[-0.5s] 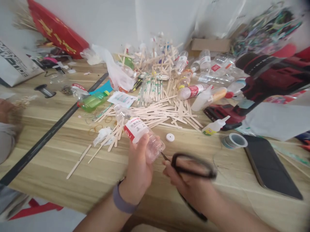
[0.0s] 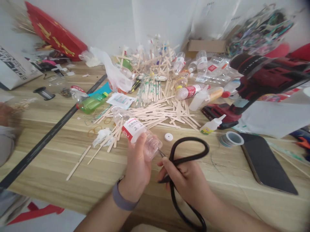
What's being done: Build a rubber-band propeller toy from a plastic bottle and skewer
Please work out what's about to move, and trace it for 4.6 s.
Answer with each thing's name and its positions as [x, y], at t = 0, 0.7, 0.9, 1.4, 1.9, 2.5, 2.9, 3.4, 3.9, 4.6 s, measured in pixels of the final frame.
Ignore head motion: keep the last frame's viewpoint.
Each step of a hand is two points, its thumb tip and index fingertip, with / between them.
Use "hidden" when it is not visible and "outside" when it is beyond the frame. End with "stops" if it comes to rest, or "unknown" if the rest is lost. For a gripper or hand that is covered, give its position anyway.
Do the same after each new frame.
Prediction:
black loop-handled scissors: [174, 174] [177, 173] [172, 172] [176, 169] [174, 167] [175, 175] [167, 171] [166, 172] [164, 168] [168, 173]
right hand: [162, 157]/[157, 173] [161, 158]/[158, 170] [164, 161]/[162, 168] [166, 160]/[163, 169] [163, 161]/[162, 169] [161, 152]/[155, 171] [163, 161]/[164, 168] [164, 163]/[165, 170] [170, 164]/[167, 170] [167, 162]/[166, 168]

